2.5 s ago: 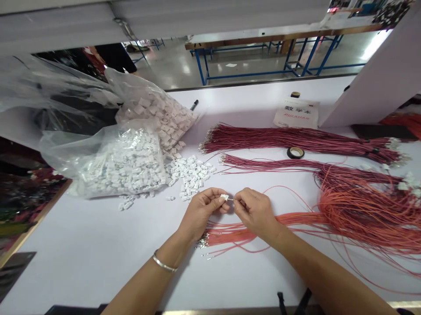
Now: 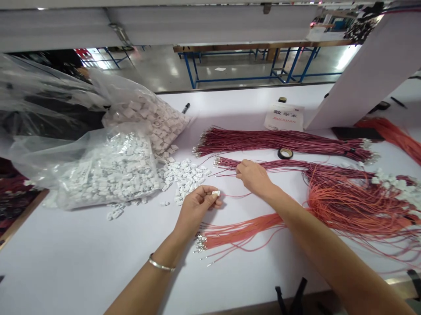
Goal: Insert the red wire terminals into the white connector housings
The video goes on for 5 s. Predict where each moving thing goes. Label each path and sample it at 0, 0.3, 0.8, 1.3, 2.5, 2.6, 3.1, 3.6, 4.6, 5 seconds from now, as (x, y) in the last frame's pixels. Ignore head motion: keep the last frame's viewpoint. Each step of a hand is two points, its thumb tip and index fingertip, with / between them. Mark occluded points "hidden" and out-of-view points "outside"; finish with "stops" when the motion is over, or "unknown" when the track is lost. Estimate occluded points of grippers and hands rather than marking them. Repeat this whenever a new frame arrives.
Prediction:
white connector housing: (216, 193) (217, 193) (216, 194) (217, 195) (222, 199) stops
orange-red wire: (249, 194) (248, 195) (277, 190) stops
dark red wire: (229, 176) (231, 177) (272, 181) (280, 179) stops
left hand: (220, 193)/(218, 193) (220, 194)/(218, 193) (219, 194)/(217, 193) (220, 196)/(219, 195) (224, 199)/(223, 198) (225, 200)/(223, 199) (225, 199)/(224, 199) (226, 198)/(224, 199) (229, 201)/(228, 201) (227, 200)/(224, 200)
right hand: (237, 174)/(238, 174) (242, 177)/(243, 179) (231, 194)/(228, 198) (238, 191)/(237, 193) (237, 202)/(239, 208) (237, 202)/(239, 209) (237, 203)/(237, 210) (237, 203)/(237, 209) (232, 202)/(232, 209) (233, 200)/(232, 205)

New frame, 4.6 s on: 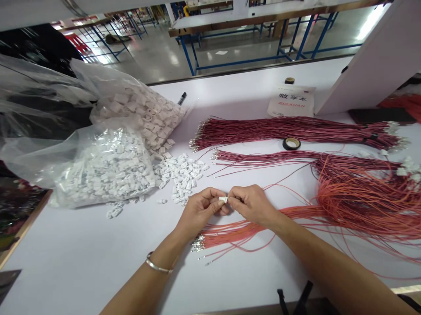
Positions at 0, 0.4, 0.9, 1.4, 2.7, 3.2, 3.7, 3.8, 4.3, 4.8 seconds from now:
white connector housing: (223, 199) (221, 196) (222, 197) (222, 198) outside hidden hidden hidden hidden hidden
white connector housing: hidden hidden hidden hidden hidden hidden hidden hidden (187, 191) (199, 194)
orange-red wire: hidden hidden hidden hidden hidden hidden hidden (223, 222) (229, 209) (212, 205)
left hand: (226, 200)/(226, 199) (224, 198)/(222, 197) (226, 198)/(225, 197) (226, 199)/(225, 198) (203, 188)/(204, 182) (192, 183)/(197, 179) (187, 184)/(191, 182) (190, 185)/(193, 183) (192, 191)/(193, 188) (202, 189)/(205, 188)
right hand: (231, 200)/(231, 207) (231, 198)/(231, 202) (233, 198)/(232, 204) (231, 198)/(231, 204) outside (335, 197)/(322, 188) (248, 219)/(246, 224) (248, 220)/(244, 225) (252, 212)/(248, 216) (220, 207)/(219, 213)

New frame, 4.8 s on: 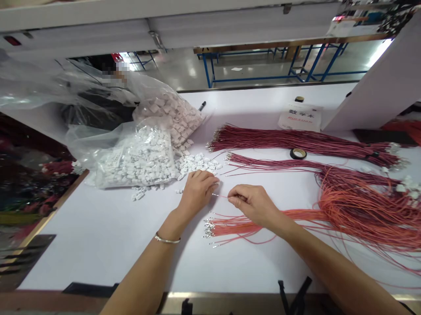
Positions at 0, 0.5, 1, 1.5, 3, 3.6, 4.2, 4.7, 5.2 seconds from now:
white connector housing: (213, 188) (227, 191) (230, 194) (230, 195) (230, 196) (232, 197) (232, 196) (233, 197) (225, 189)
orange-red wire: (226, 197) (242, 193) (241, 194) (241, 196) (242, 196) (241, 198) (239, 197) (240, 198) (254, 192)
left hand: (216, 184)/(218, 184) (230, 194)/(226, 191) (235, 198)/(228, 194) (234, 198)/(228, 196) (235, 200)/(228, 198) (238, 201)/(231, 199) (238, 201)/(230, 198) (239, 201)/(231, 201) (230, 193)/(223, 189)
right hand: (233, 199)/(232, 205) (241, 192)/(240, 194) (242, 192)/(242, 196) (242, 193)/(242, 198) (242, 193)/(242, 199) (241, 194)/(241, 201) (240, 195)/(239, 200) (240, 195)/(239, 204) (257, 176)/(253, 178)

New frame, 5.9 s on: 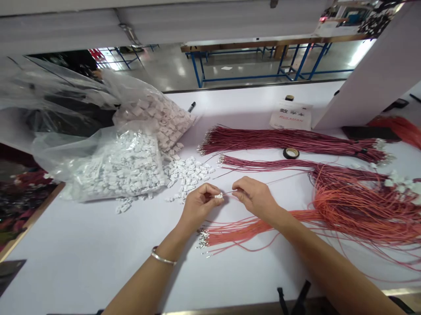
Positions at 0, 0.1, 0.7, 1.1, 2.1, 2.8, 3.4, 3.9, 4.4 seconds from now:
white connector housing: (218, 196) (220, 198) (222, 199) (224, 200) (225, 203) (225, 201) (226, 202) (226, 201) (225, 197)
orange-red wire: (234, 198) (233, 201) (236, 206) (237, 208) (235, 213) (234, 214) (236, 215) (237, 214) (238, 210)
left hand: (225, 200)/(218, 197) (226, 201)/(219, 198) (226, 202)/(221, 201) (227, 203)/(222, 203) (229, 205)/(225, 208) (228, 205)/(228, 196) (230, 203)/(231, 202) (229, 201)/(230, 200) (229, 199)/(228, 199)
right hand: (234, 191)/(233, 193) (232, 195)/(232, 200) (237, 198)/(237, 203) (237, 198)/(236, 203) (235, 201)/(235, 206) (235, 201)/(235, 205) (233, 199)/(233, 205) (235, 198)/(235, 204) (234, 194)/(233, 199)

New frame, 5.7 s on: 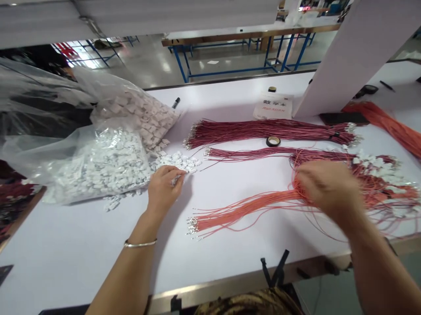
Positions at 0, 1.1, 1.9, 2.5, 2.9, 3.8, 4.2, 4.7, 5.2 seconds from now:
white connector housing: hidden hidden (201, 181) (206, 184) (208, 186) (212, 188) stops
orange-red wire: hidden (206, 203) (212, 177) (254, 177) (254, 177) (255, 175) stops
left hand: (182, 175)/(185, 175) (189, 176)/(193, 177) (202, 179)/(204, 178) (208, 183)/(207, 180) (210, 186)/(211, 182) (214, 189)/(214, 184) (214, 190)/(215, 186) stops
right hand: (301, 177)/(295, 180) (217, 200)/(216, 205) (213, 177)/(211, 182) (221, 189)/(223, 197) (221, 189)/(221, 194) (227, 190)/(225, 197) stops

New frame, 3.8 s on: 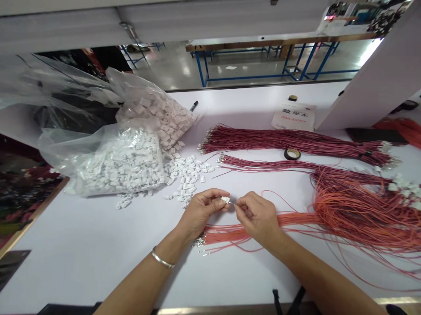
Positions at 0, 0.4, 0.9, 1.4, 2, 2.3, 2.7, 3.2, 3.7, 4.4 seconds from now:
white connector housing: (226, 200) (226, 200) (226, 201) (227, 203) (228, 205) (229, 205) (229, 204) (227, 202) (217, 193) (217, 193)
orange-red wire: (274, 192) (273, 191) (272, 190) (271, 190) (271, 190) (272, 190) (272, 188) (273, 189) (250, 193) (274, 191)
dark red wire: hidden hidden hidden hidden hidden hidden hidden hidden (239, 169) (271, 179)
left hand: (227, 202)/(228, 196) (228, 202)/(229, 198) (228, 202)/(229, 198) (229, 203)/(229, 200) (232, 205)/(231, 202) (232, 206)/(233, 204) (231, 204)/(232, 202) (231, 203)/(231, 201) (221, 193)/(219, 191) (221, 193)/(220, 191)
right hand: (241, 204)/(239, 213) (242, 203)/(239, 213) (242, 204)/(239, 213) (241, 205)/(239, 213) (238, 207)/(238, 214) (237, 207)/(235, 212) (239, 205)/(237, 212) (236, 205)/(233, 210) (251, 172)/(251, 173) (234, 187)/(233, 189)

